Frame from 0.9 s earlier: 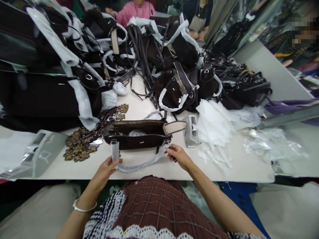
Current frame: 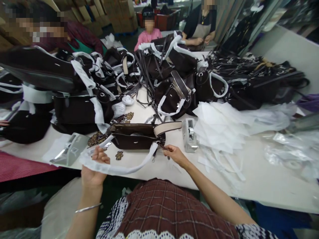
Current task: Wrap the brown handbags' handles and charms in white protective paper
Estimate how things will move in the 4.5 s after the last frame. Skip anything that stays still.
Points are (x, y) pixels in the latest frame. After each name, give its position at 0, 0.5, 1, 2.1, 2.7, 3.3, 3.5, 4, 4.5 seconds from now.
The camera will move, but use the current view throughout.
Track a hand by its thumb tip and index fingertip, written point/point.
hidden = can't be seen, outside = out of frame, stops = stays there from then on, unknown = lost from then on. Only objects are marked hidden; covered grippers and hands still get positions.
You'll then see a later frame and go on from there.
gold flower charm with braided cord: (163, 149) (170, 159) (171, 161) (155, 162) (155, 160) (158, 160) (160, 162) (158, 160) (158, 155)
white protective paper sheet: (219, 124) (219, 124) (219, 124) (219, 124) (219, 124) (214, 122) (216, 123) (235, 105) (171, 172)
left hand: (89, 151)/(96, 148) (163, 175)/(165, 161) (118, 117)/(123, 111) (157, 150)/(161, 149) (160, 153)/(158, 151) (164, 154)/(160, 154) (164, 154)/(160, 154) (162, 150)/(159, 150) (162, 149)/(156, 145)
right hand: (163, 152)/(163, 151) (165, 151)/(164, 152) (165, 149)/(164, 152) (152, 158)/(152, 161) (218, 157)/(214, 158) (212, 123)/(214, 118) (218, 115)/(217, 116) (249, 104)/(243, 98) (172, 159)/(170, 155)

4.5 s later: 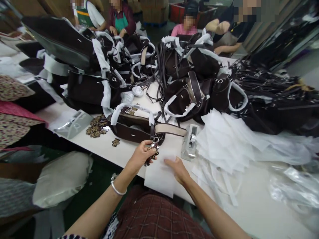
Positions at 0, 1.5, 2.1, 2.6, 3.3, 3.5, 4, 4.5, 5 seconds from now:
brown handbag with beige strap tab: (136, 126) (132, 127) (132, 128) (131, 127) (131, 127) (131, 128) (130, 127) (128, 126) (126, 128)
gold flower charm with braided cord: (152, 153) (151, 158) (151, 154) (155, 155) (156, 160) (154, 161) (151, 161) (144, 165) (137, 170)
white protective paper sheet: (160, 173) (150, 157) (152, 150) (152, 165) (154, 165) (153, 164) (149, 162) (145, 161) (139, 170)
left hand: (157, 148)/(152, 142) (149, 155)/(151, 150) (148, 147)/(150, 147) unknown
right hand: (165, 161)/(165, 156) (154, 149)/(154, 146) (155, 144)/(155, 143) (154, 143)/(155, 142) (154, 145)/(156, 147) (153, 147)/(154, 149) (150, 144)/(153, 148) (148, 146)/(152, 145) (148, 152)/(143, 153)

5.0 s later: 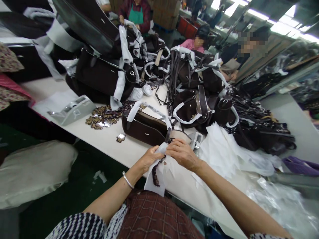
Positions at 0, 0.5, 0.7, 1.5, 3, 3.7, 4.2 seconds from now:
gold flower charm with braided cord: (157, 170) (153, 179) hidden hidden hidden hidden hidden
white protective paper sheet: (158, 170) (156, 170) (156, 169) (153, 164) (159, 163) (160, 164) (160, 154)
left hand: (166, 156)/(164, 151) (164, 157)/(165, 151) (161, 156)/(163, 148) (159, 153)/(155, 156) (163, 153)/(160, 152) (164, 153)/(161, 152) (160, 153)/(160, 152)
right hand: (170, 153)/(165, 153) (162, 151)/(157, 144) (163, 151)/(158, 146) (160, 150)/(159, 148) (202, 160)/(201, 162) (168, 156)/(166, 159) (161, 149)/(163, 155)

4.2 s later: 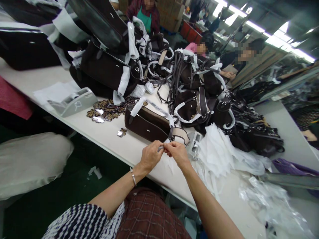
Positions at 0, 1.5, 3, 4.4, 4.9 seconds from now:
white protective paper sheet: (163, 149) (162, 152) (157, 166) (161, 156) (161, 155)
left hand: (163, 148)/(163, 146) (163, 144)/(163, 141) (159, 160)/(159, 159) (158, 158)/(155, 154) (157, 166)/(156, 169)
right hand: (164, 143)/(166, 149) (171, 145)/(177, 142) (166, 162)/(164, 164) (160, 149)/(154, 150) (158, 149)/(155, 153)

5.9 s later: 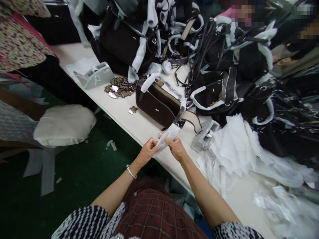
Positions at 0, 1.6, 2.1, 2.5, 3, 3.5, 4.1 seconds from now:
left hand: (161, 147)/(156, 147) (164, 146)/(161, 141) (165, 149)/(162, 143) (163, 149)/(161, 145) (161, 149)/(158, 144) (164, 147)/(158, 135) (161, 143)/(160, 134)
right hand: (167, 137)/(164, 132) (203, 152)/(203, 154) (168, 152)/(170, 142) (162, 145)/(167, 145) (170, 145)/(177, 146) (160, 143)/(161, 139) (162, 137)/(162, 134)

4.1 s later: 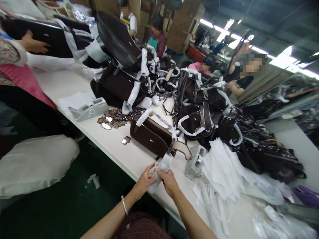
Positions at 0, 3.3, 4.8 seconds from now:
brown handbag with paper-wrapped handles: (121, 43) (132, 54) (136, 60)
left hand: (158, 177)/(155, 164) (152, 50)/(150, 51) (158, 61)/(157, 61)

